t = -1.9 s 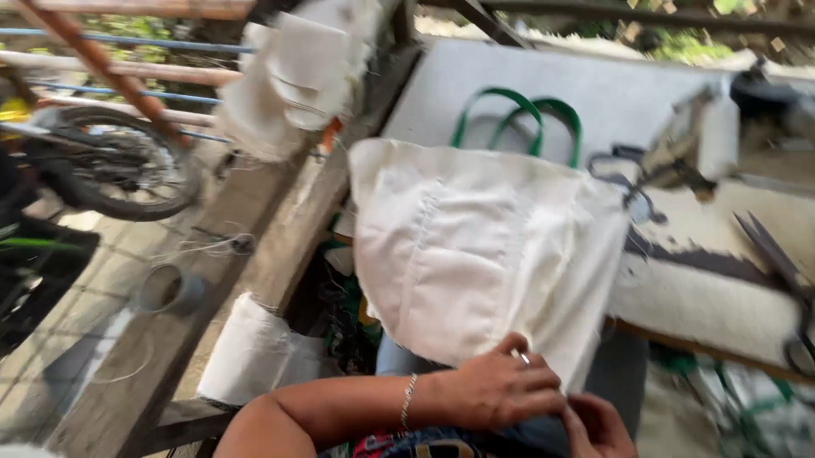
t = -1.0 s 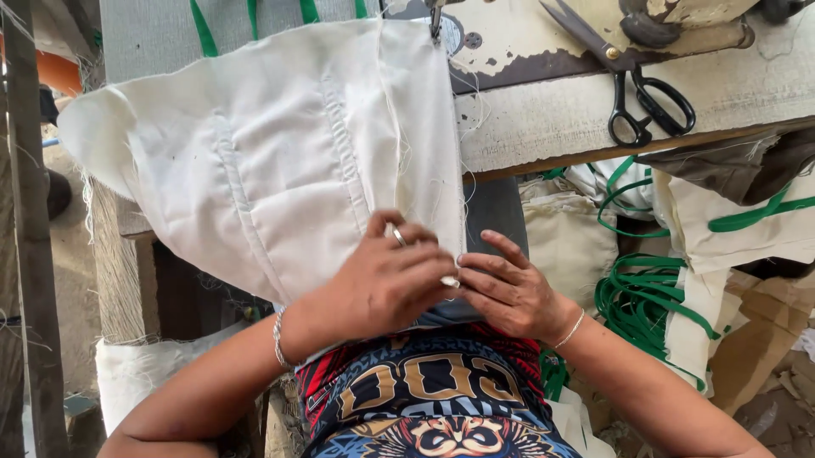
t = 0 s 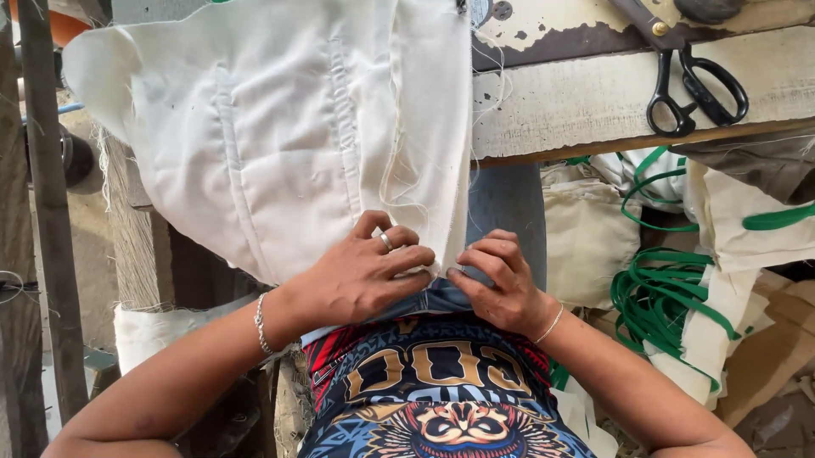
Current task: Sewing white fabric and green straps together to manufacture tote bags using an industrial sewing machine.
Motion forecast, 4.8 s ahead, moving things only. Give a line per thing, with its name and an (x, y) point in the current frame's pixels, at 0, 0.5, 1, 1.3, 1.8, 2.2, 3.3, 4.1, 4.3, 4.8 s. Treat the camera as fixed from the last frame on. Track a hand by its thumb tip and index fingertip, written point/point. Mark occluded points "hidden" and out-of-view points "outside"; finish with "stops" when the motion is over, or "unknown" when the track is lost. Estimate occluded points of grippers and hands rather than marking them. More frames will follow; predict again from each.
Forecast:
white tote bag with green handles: (295, 130) (298, 138) (293, 125) (294, 129) (295, 78) (295, 2) (300, 34) (291, 30) (296, 35) outside
left hand: (423, 282)/(429, 278) (443, 279)/(443, 285) (422, 163)/(439, 121) (406, 176)/(432, 151) (397, 108)/(425, 98) (415, 67)/(439, 36) (465, 148)/(471, 146) (466, 143)/(463, 139) (457, 158)/(464, 139) (452, 115)/(461, 91)
right hand: (458, 280)/(449, 277) (460, 287)/(461, 290) (468, 284)/(460, 280) (488, 284)/(478, 278) (489, 192)/(481, 199) (475, 124)/(468, 127) (469, 170)/(478, 145) (469, 162)/(476, 145) (471, 159)/(474, 143) (458, 115)/(470, 83)

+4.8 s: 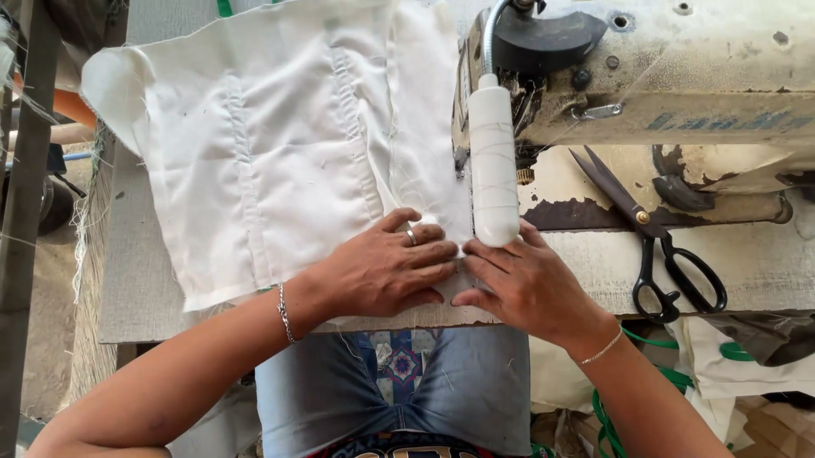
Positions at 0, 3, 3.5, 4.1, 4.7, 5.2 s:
white tote bag with green handles: (295, 150) (268, 98) (266, 221) (306, 276) (316, 288) (320, 289)
left hand: (446, 297)/(456, 268) (448, 225)/(460, 190) (312, 234)/(286, 162) (234, 210)/(194, 231) (287, 222)/(299, 192) (379, 201)/(384, 199)
right hand: (452, 297)/(465, 260) outside (401, 387)/(390, 333) (412, 371)/(399, 335) (426, 409)/(417, 389) (422, 420)/(407, 408)

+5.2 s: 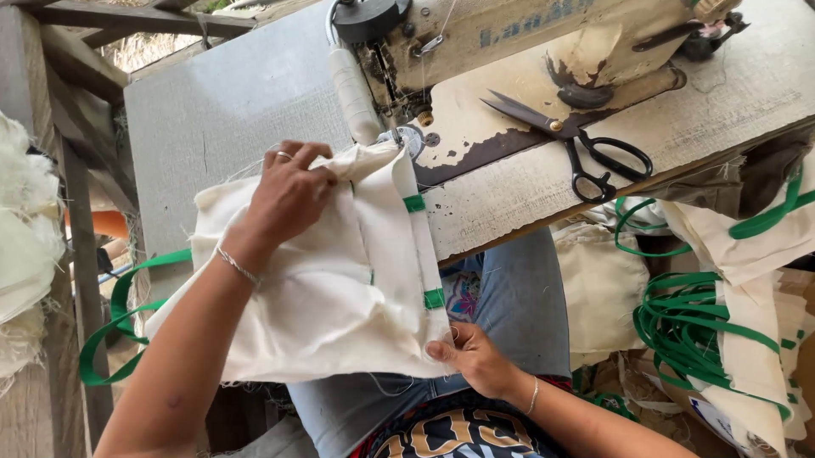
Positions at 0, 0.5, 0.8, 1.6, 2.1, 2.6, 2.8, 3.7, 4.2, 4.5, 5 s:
white tote bag with green handles: (312, 267) (302, 270) (301, 267) (303, 272) (308, 271) (308, 283) (308, 284) (316, 288) (317, 281) (311, 284) (314, 265)
left hand: (336, 188)/(341, 186) (412, 395)/(428, 322) (401, 373)/(395, 367) (397, 387)/(418, 364) (417, 385)/(430, 369) (420, 390)/(433, 378) (414, 392)/(431, 381) (407, 222)/(395, 171) (412, 244)/(409, 193) (407, 243)/(404, 194) (392, 232)/(402, 190)
right hand: (429, 348)/(417, 345) (421, 331)/(417, 312) (420, 355)/(416, 335) (418, 346)/(429, 342) (432, 340)/(430, 333) (447, 370)/(448, 355) (450, 370)/(442, 369) (452, 377)/(453, 377) (464, 378)/(460, 377) (468, 373)/(461, 376) (463, 338)/(460, 342)

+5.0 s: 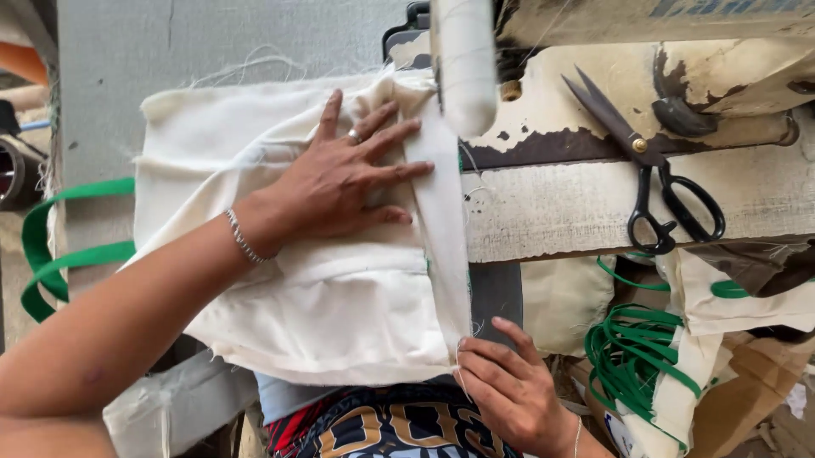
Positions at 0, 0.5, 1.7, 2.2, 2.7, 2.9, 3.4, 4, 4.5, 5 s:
white tote bag with green handles: (299, 229) (295, 196) (292, 202) (292, 209) (292, 199) (296, 195) (293, 113) (294, 55) (292, 61) (293, 68)
left hand: (410, 213)/(437, 162) (362, 202)/(367, 154) (431, 338)/(426, 346) (442, 310)/(443, 269) (420, 294)/(442, 250) (416, 293)/(447, 248) (412, 185)/(439, 156) (424, 195)/(420, 169) (428, 174)/(426, 177) (431, 174)/(431, 179)
right hand: (463, 377)/(456, 377) (449, 331)/(445, 328) (444, 336)/(442, 335) (464, 349)/(450, 344) (464, 350)/(450, 342) (461, 339)/(457, 337) (461, 236)/(457, 237) (460, 181)/(450, 172) (457, 207)/(466, 181) (453, 212)/(458, 178)

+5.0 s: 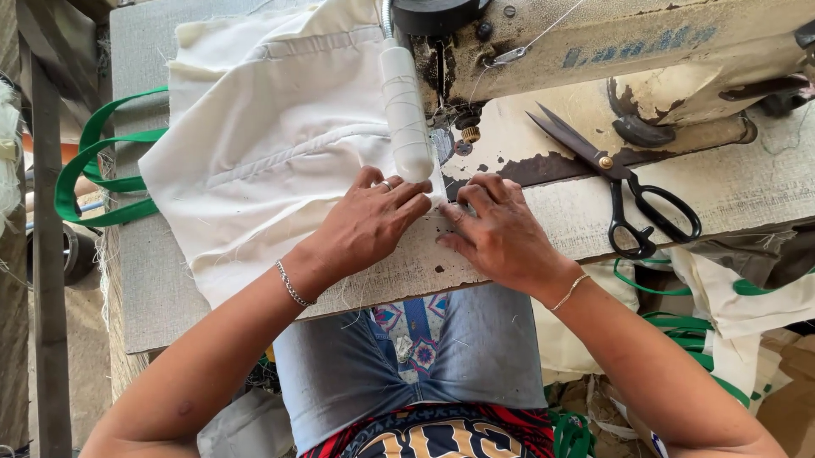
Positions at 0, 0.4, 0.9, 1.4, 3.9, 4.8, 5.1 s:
white tote bag with green handles: (293, 137) (292, 140) (286, 139) (269, 122) (261, 109) (311, 264) (285, 257)
left hand: (416, 207)/(418, 211) (414, 222)/(426, 223) (406, 225)/(430, 223) (410, 178)/(424, 178) (404, 168)/(407, 168) (249, 282)/(224, 309) (170, 259)/(148, 278)
right hand: (441, 237)/(442, 208) (444, 236)/(441, 212) (444, 230)/(442, 217) (443, 198)/(460, 186) unknown

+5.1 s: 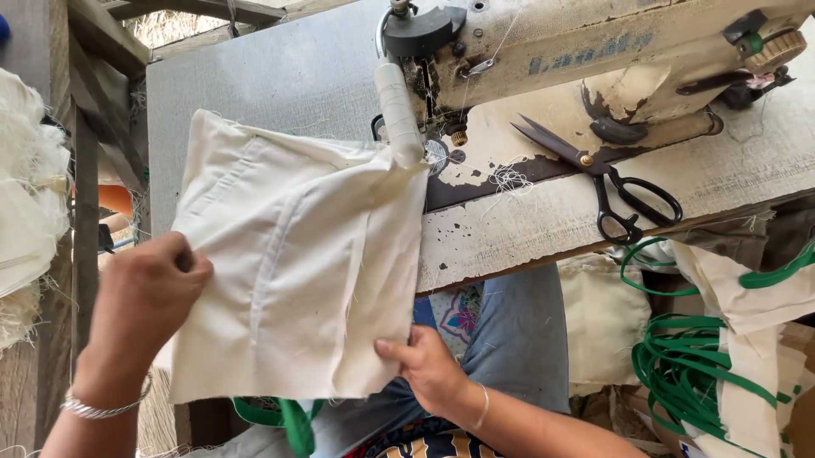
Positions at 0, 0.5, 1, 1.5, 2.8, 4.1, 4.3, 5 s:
white tote bag with green handles: (299, 261) (300, 282) (321, 294) (324, 250) (320, 270) (300, 265) (302, 257) (290, 202)
left hand: (199, 264)/(181, 282) (428, 216)/(423, 169) (422, 219)/(415, 178) (401, 203)/(415, 186) (403, 189)/(404, 153) (436, 369)/(431, 360) (425, 310)/(426, 256) (401, 234)/(407, 189)
right hand: (377, 343)/(371, 331) (419, 351)/(420, 352) (456, 363)/(466, 371) (326, 263)/(341, 286) (461, 326)/(473, 343) (446, 364)/(443, 361) (450, 367)/(444, 362) (448, 278)/(441, 282)

